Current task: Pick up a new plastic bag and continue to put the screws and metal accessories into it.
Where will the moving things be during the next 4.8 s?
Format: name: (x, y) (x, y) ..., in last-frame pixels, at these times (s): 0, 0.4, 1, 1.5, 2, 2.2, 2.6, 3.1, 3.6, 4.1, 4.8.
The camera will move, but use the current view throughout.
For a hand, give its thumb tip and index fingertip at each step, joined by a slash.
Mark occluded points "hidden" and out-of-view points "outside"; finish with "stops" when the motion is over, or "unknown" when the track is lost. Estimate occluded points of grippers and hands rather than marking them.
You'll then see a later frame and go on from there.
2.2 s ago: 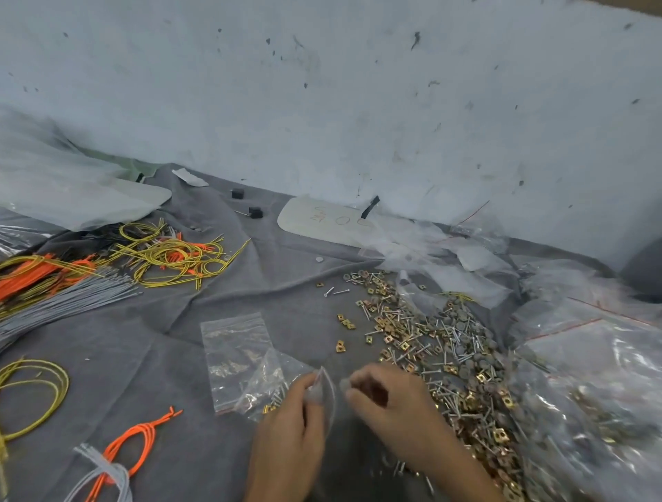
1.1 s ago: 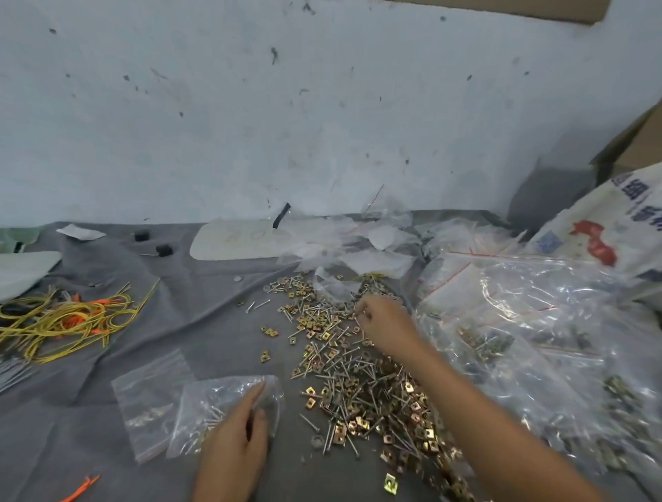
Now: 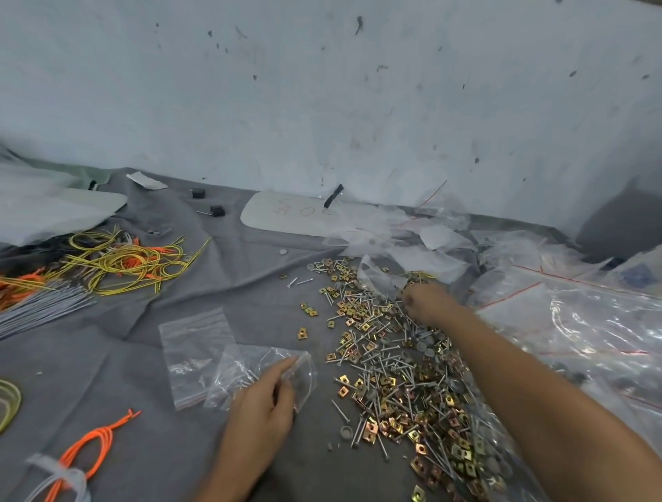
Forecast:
right hand: (410, 305)/(408, 309) (401, 295)/(401, 293) (299, 382)/(298, 364) (298, 390)/(298, 362) (299, 384)/(302, 367) (295, 384)/(300, 368) (297, 381)/(302, 362) (324, 364)/(327, 360) (296, 376)/(289, 374) (301, 396)/(289, 382) (395, 337)/(390, 340)

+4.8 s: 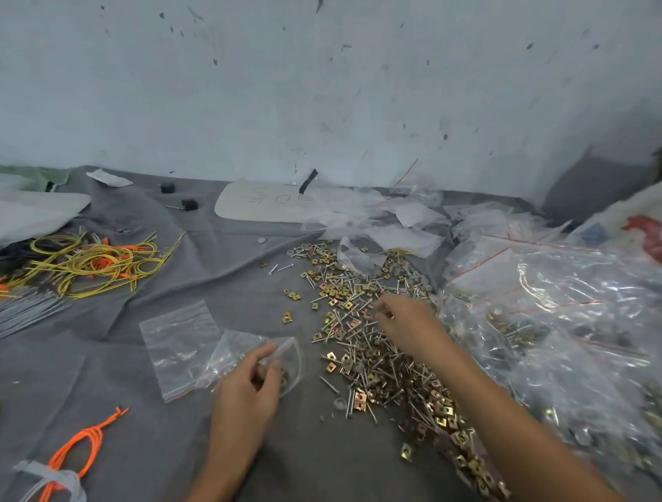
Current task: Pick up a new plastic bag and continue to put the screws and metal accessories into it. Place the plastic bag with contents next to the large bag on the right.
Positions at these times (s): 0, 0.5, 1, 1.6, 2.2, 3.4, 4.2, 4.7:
clear zip bag with hardware: (250, 363) (253, 361) (252, 361) (269, 371) (292, 401) (325, 447) (558, 398) hidden
left hand: (277, 361)/(282, 348) (279, 363)/(284, 355) (279, 359)/(285, 354) (266, 383)/(285, 354) (261, 377)/(265, 376) (273, 396)/(274, 384) (285, 410)/(296, 397) (196, 414)/(195, 398)
right hand: (377, 312)/(372, 315) (399, 271)/(391, 270) (398, 262)/(401, 266) (291, 352)/(280, 324) (324, 302)/(321, 309) (398, 388)/(406, 390) (570, 376)/(549, 383) (584, 337)/(590, 336)

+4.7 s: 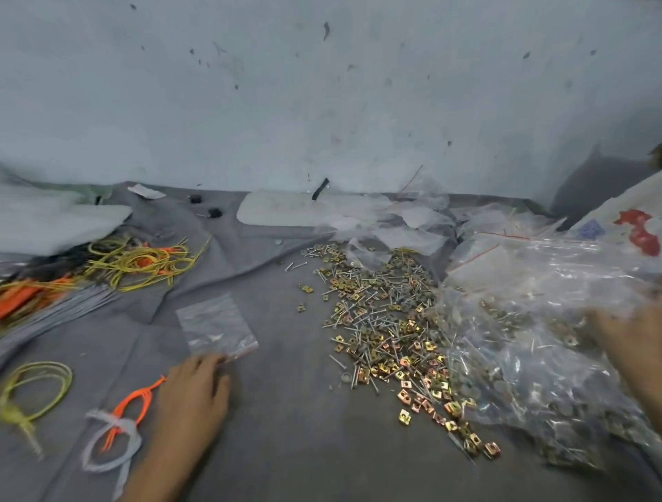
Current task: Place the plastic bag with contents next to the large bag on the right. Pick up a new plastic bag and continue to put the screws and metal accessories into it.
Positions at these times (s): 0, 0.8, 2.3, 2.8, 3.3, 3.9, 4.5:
small clear zip bag: (217, 329) (268, 328) (239, 358) (244, 350) (254, 341) stops
left hand: (222, 383)/(221, 371) (279, 362)/(279, 366) unknown
right hand: (570, 323)/(577, 322) (287, 363)/(277, 353) (281, 377)/(270, 345) (280, 377)/(268, 359) (311, 356)/(300, 343) (358, 317)/(366, 321) (351, 316)/(364, 320)

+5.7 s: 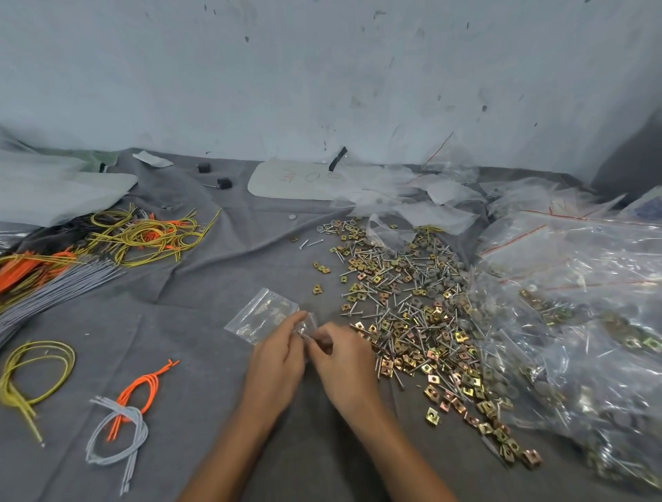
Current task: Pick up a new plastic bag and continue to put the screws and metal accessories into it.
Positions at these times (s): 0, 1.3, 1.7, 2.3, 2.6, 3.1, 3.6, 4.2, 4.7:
right hand: (307, 339)/(312, 339) (382, 317)/(364, 312) (378, 311)/(386, 315) (321, 341)/(321, 347) (308, 339)/(306, 319) (308, 346)/(311, 343) (366, 310)/(350, 301) (371, 310)/(376, 311) (358, 312)/(363, 317)

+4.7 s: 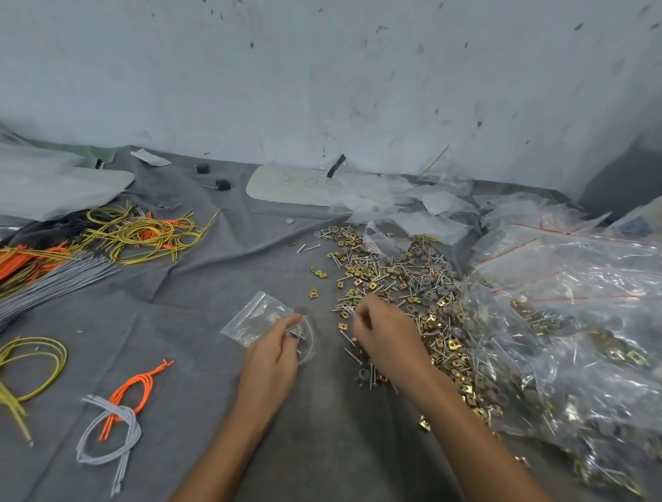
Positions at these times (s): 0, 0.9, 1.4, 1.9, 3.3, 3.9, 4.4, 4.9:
square brass clips: hidden hidden hidden hidden (347, 308) (302, 350) stops
right hand: (355, 317)/(359, 322) (307, 345)/(304, 340) (304, 352)/(293, 337) (361, 318)/(355, 316) (348, 312)/(341, 314) (308, 351)/(309, 336) (339, 323)/(336, 317) (338, 324)/(340, 316)

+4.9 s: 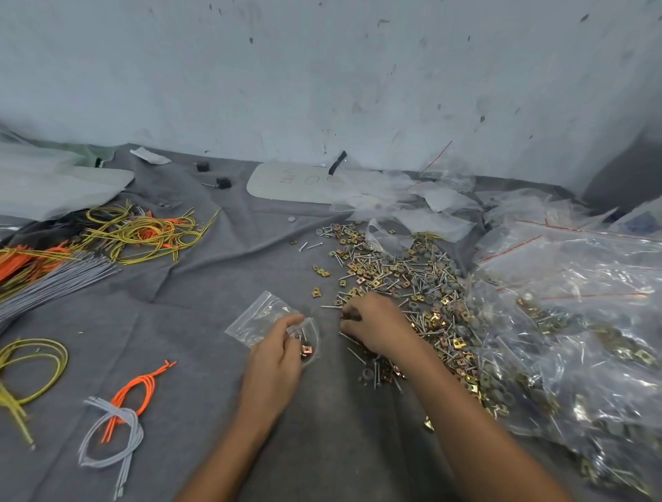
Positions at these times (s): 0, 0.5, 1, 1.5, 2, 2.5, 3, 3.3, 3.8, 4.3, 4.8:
right hand: (342, 323)/(344, 315) (351, 309)/(346, 305) (338, 318)/(332, 319) (305, 341)/(302, 337) (322, 327)/(318, 324) (363, 301)/(363, 299) (361, 288)/(362, 295) (341, 290)/(339, 297) (346, 298)/(345, 299) (309, 346)/(304, 338) (303, 355)/(302, 348)

